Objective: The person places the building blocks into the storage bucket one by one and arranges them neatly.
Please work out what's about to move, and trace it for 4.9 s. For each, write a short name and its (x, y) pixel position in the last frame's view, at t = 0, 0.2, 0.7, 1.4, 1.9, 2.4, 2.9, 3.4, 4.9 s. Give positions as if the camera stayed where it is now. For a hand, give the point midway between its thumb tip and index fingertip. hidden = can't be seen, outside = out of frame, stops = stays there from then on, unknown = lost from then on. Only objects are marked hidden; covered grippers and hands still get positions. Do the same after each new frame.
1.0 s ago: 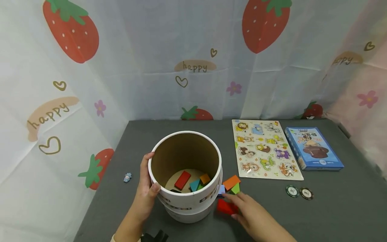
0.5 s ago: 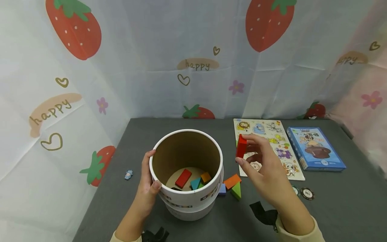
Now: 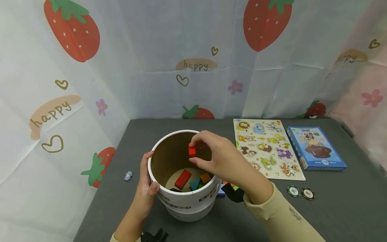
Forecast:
red rectangular block: (192, 151) (185, 153) (177, 181) stops
green triangular block: (235, 187) (235, 187) (235, 187) (237, 191) (236, 196) (236, 145) (186, 162) (178, 188) hidden
orange rectangular block: (225, 183) (225, 183) (225, 183) (225, 183) (225, 183) (225, 183) hidden hidden (234, 184)
right hand: (189, 152) (184, 156) (196, 148) (232, 193) (226, 193) (226, 146) (183, 163) (181, 163) (226, 179)

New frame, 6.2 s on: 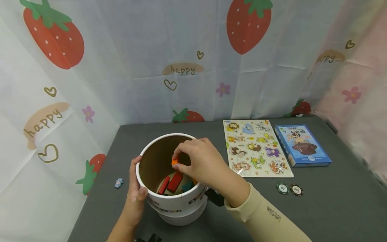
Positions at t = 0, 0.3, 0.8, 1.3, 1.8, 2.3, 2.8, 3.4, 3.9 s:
orange rectangular block: (175, 162) (172, 185) stops
light blue block: (212, 192) (212, 192) (212, 192) (214, 193) (219, 187) (205, 141) (170, 162) hidden hidden
right hand: (173, 161) (182, 150) (211, 179) (208, 189) (212, 183) (197, 140) (168, 162) (205, 151) (210, 191)

